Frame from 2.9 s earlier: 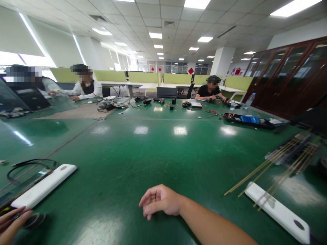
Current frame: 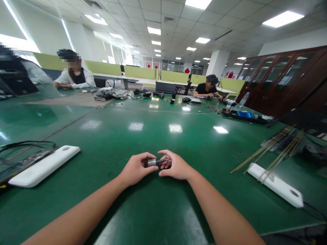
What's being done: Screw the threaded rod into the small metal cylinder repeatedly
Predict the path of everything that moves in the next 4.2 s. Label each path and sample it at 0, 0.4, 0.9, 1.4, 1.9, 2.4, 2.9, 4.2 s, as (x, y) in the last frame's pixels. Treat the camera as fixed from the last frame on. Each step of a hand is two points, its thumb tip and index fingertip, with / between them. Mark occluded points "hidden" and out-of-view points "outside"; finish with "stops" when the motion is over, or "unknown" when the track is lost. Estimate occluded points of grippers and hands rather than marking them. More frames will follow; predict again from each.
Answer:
right hand: (161, 176)/(160, 154) (161, 173)/(158, 163) (159, 169)/(157, 166) (159, 169)/(157, 168) (160, 170)/(159, 168) (160, 170)/(160, 168) (161, 169)/(162, 168) (166, 166)/(166, 165)

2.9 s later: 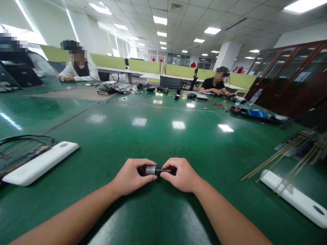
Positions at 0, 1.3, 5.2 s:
small metal cylinder with threaded rod: (153, 170) (153, 168) (103, 170)
left hand: (156, 177)/(157, 167) (156, 174)/(156, 164) (109, 176)/(104, 155)

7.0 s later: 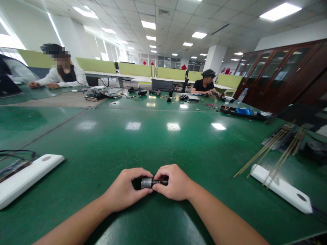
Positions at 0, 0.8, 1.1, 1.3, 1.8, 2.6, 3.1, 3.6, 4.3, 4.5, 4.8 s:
right hand: (154, 188)/(154, 184) (156, 189)/(156, 186) (158, 189)/(157, 185) (158, 188)/(158, 186) (159, 188)/(159, 185) (161, 188)/(160, 185) (161, 187)/(161, 185) (160, 188)/(161, 185) (162, 187)/(163, 184) stops

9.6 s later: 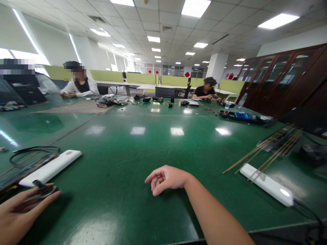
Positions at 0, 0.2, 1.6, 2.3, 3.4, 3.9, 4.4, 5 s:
small metal cylinder with threaded rod: hidden (102, 172) (147, 173) stops
right hand: (156, 197)/(146, 184) (157, 190)/(149, 178) (153, 177)/(151, 173) (152, 180)/(151, 177) (153, 182)/(152, 179) (154, 183)/(153, 180) (156, 182)/(155, 180) (158, 180)/(157, 179)

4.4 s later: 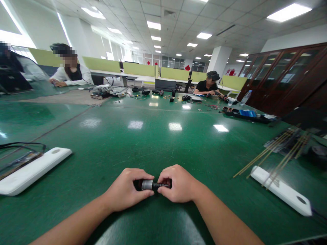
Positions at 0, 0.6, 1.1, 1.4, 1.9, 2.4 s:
right hand: (161, 191)/(160, 188) (164, 188)/(162, 186) (165, 188)/(163, 185) (165, 187)/(163, 185) (163, 187)/(164, 184) (165, 186)/(165, 184)

